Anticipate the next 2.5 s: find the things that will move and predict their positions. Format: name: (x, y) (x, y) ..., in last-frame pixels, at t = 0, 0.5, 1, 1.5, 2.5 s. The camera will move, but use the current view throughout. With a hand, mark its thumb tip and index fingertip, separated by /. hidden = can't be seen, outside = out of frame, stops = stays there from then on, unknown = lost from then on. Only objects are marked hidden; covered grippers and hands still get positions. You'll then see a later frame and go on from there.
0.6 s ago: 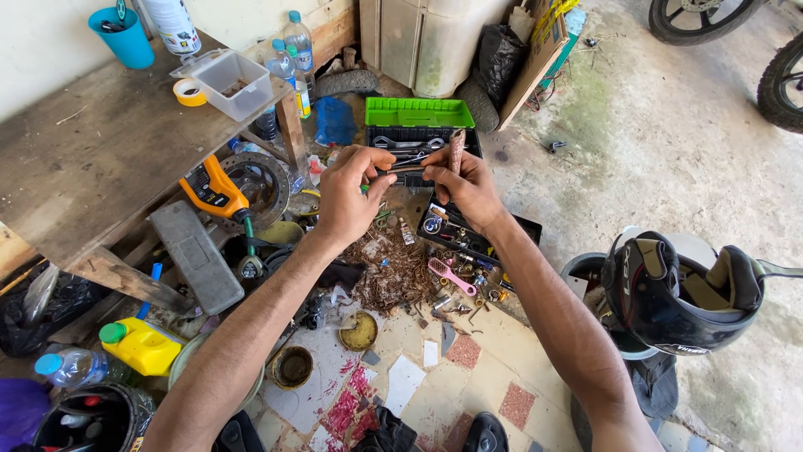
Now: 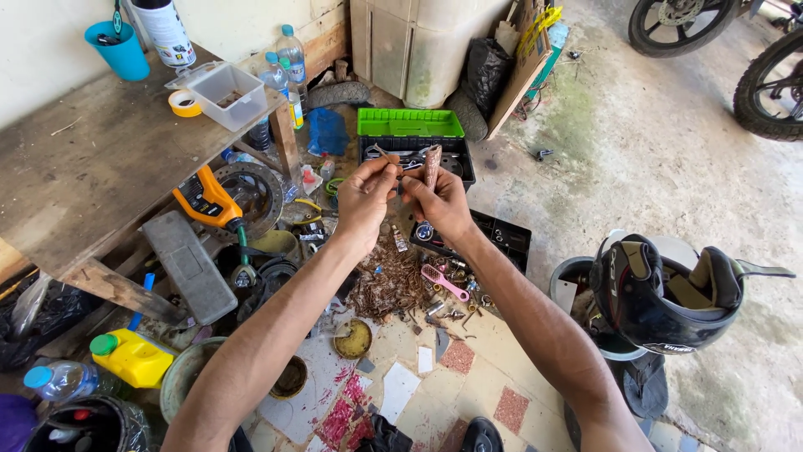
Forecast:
worn reddish-brown piece of sandpaper: (432, 166) (418, 161) (448, 132) (415, 155) hidden
thin short metal wire: (400, 177) (404, 175) (408, 173) (405, 176) (346, 231)
left hand: (394, 170)/(394, 159) (409, 180)/(419, 176) (408, 190)/(410, 181) (408, 190)/(406, 182) (346, 243)/(344, 237)
right hand: (408, 179)/(404, 178) (416, 170)/(425, 174) (456, 135)/(454, 149) (414, 163)/(428, 166) (375, 252)/(379, 252)

